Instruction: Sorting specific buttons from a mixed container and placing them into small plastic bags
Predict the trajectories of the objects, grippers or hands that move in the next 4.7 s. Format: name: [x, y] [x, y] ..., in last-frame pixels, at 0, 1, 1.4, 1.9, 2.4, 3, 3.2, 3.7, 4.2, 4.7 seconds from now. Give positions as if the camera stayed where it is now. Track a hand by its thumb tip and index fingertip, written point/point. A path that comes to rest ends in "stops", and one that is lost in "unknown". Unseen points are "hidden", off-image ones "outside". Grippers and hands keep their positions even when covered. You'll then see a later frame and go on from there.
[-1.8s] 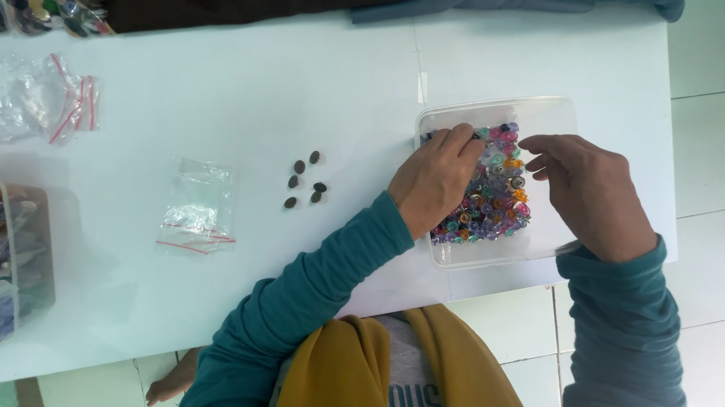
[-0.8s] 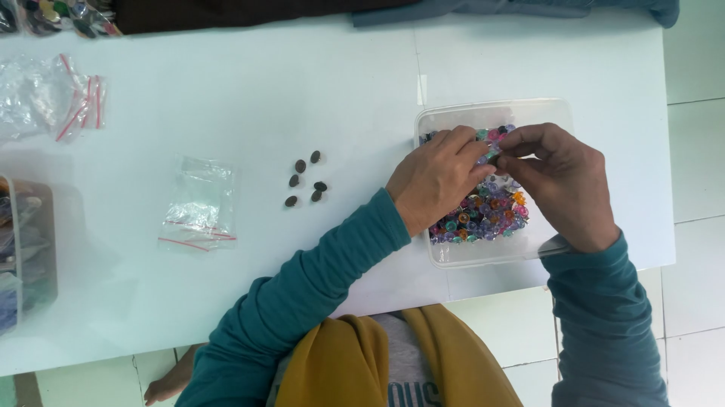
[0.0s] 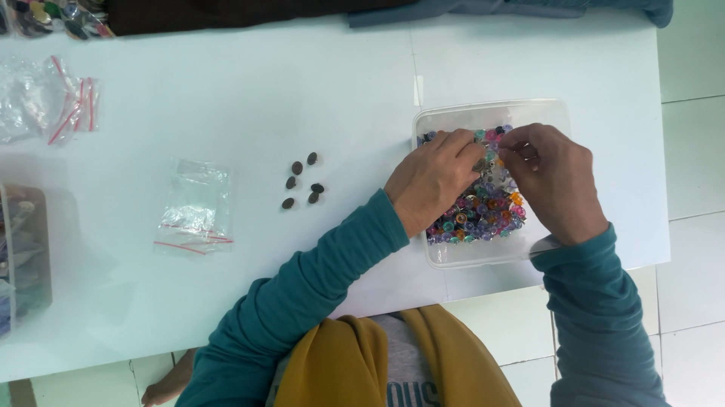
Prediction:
round bronze patterned button: hidden [480, 154] [479, 155] [479, 153] [480, 153] [479, 154] [478, 153] [478, 154] [481, 155] [350, 250]
left hand: [474, 173]/[480, 156] [481, 163]/[481, 141] [475, 162]/[481, 147] [474, 161]/[479, 145] [482, 160]/[483, 141] [480, 162]/[480, 143] [479, 162]/[479, 144] [481, 163]/[480, 143] [485, 166]/[488, 144] [339, 272]/[333, 253]
right hand: [505, 155]/[504, 142] [489, 161]/[482, 152] [503, 165]/[495, 161] [504, 169]/[483, 162] [489, 166]/[480, 156] [498, 164]/[485, 171] [495, 182]/[482, 182] [487, 173]/[483, 167] [493, 158]/[492, 150] [454, 257]/[445, 252]

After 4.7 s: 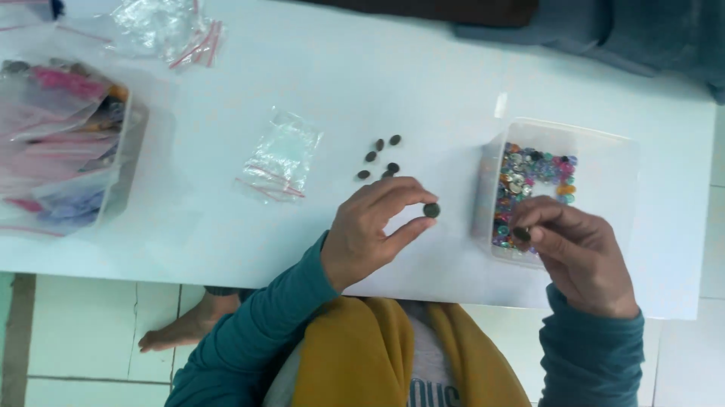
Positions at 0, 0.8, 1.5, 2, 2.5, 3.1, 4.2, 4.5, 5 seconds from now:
round bronze patterned button: [432, 210] [367, 196] [359, 191] stops
small dark bronze button: [521, 234] [377, 197] stops
left hand: [432, 220]/[432, 201] [362, 198]/[356, 182] [359, 197]/[352, 164] [371, 199]/[357, 152] [479, 231]/[492, 218] [500, 224]/[492, 244] [526, 178]/[527, 187] [525, 172]/[525, 186] [525, 170]/[527, 184]
right hand: [530, 235]/[523, 228] [377, 192]/[376, 188] [380, 189]/[381, 174] [391, 191]/[400, 161] [530, 255]/[509, 244] [582, 255]/[531, 238] [567, 238]/[559, 243] [557, 237]/[554, 235] [576, 207]/[564, 196]

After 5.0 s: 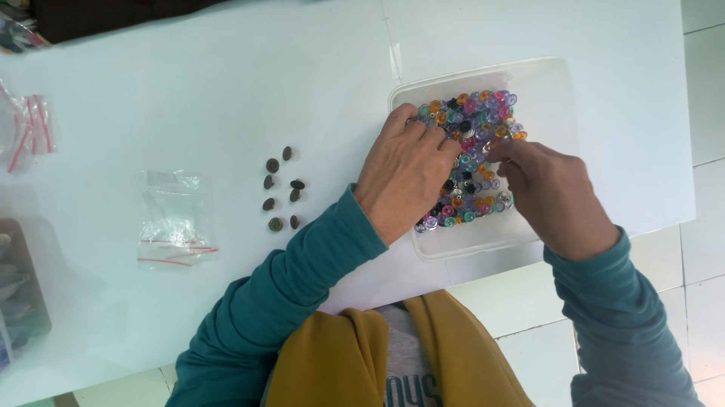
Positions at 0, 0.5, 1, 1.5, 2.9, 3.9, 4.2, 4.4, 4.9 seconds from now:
shiny silver button: hidden hidden hidden [485, 186] [455, 165] [447, 155] stops
left hand: [434, 149]/[442, 163] [428, 148]/[443, 157] [427, 145]/[447, 155] [484, 199]/[486, 168] [463, 172]/[456, 149] [450, 165]/[448, 139] stops
right hand: [511, 166]/[493, 157] [517, 196]/[524, 208] [506, 189]/[514, 202] [498, 181]/[483, 175] [479, 195]/[471, 179] [482, 187]/[472, 178] [437, 188]/[462, 182] [455, 183]/[457, 177] [457, 184]/[469, 196]

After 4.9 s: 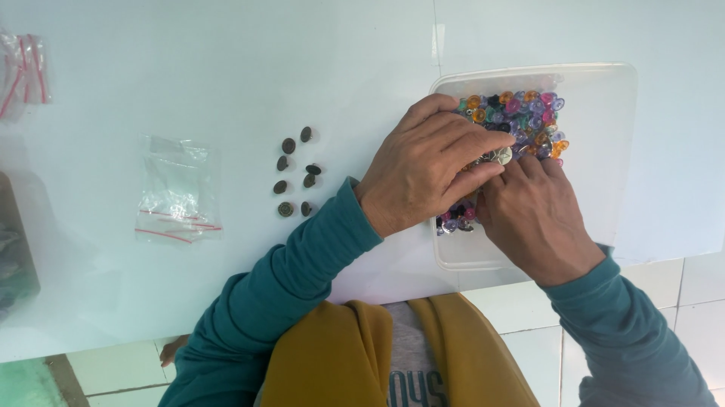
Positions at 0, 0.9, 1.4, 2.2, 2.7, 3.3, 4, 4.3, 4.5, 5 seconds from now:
right hand: [491, 184]/[502, 199] [482, 226]/[466, 204] [517, 201]/[503, 200] [474, 213]/[464, 212] [479, 200]/[467, 191] [484, 205]/[474, 181] [520, 221]/[490, 210] [530, 171]/[509, 133] [503, 209]/[476, 191] [536, 213]/[510, 196]

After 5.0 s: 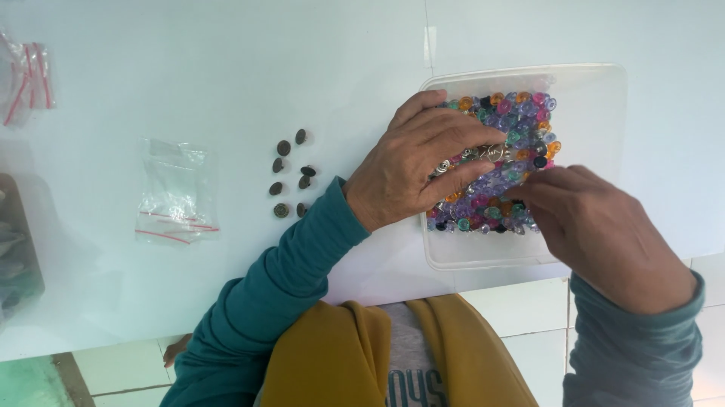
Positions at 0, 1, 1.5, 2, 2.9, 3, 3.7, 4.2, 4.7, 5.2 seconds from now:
large bronze embossed button: hidden [509, 173] [493, 168] [488, 166] [489, 161] [491, 156] [499, 152] [488, 135] stops
left hand: [490, 166]/[501, 135] [500, 184]/[519, 160] [489, 174]/[499, 154] [484, 169]/[494, 154] [486, 166]/[494, 150] [486, 164]/[495, 144] [504, 164]/[503, 137] [491, 157]/[491, 120] stops
right hand: [532, 211]/[505, 194] [520, 164]/[496, 165] [518, 147]/[505, 139] [507, 163]/[496, 157] [529, 144]/[504, 136] [530, 133]/[524, 123] [517, 139]/[511, 140] [504, 184]/[476, 192] [523, 155]/[512, 148] [510, 146]/[516, 131]

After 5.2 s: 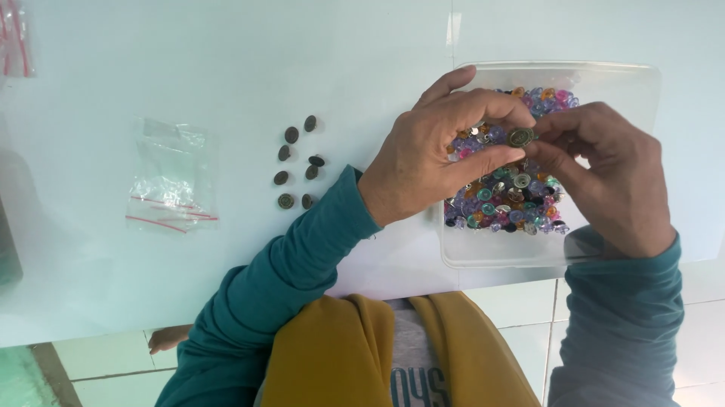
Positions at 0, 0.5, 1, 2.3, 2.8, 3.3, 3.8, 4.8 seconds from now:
left hand: [518, 156]/[524, 123] [515, 161]/[521, 125] [516, 156]/[521, 125] [516, 151]/[522, 114] [516, 151]/[525, 111] [514, 145]/[524, 107] [515, 148]/[522, 111] [516, 151]/[522, 115]
right hand: [530, 148]/[537, 132] [521, 179]/[513, 166] [515, 176]/[518, 182] [498, 160]/[498, 131] [523, 152]/[513, 119] [532, 136]/[526, 116] [573, 135]/[539, 124] [615, 116]/[578, 101]

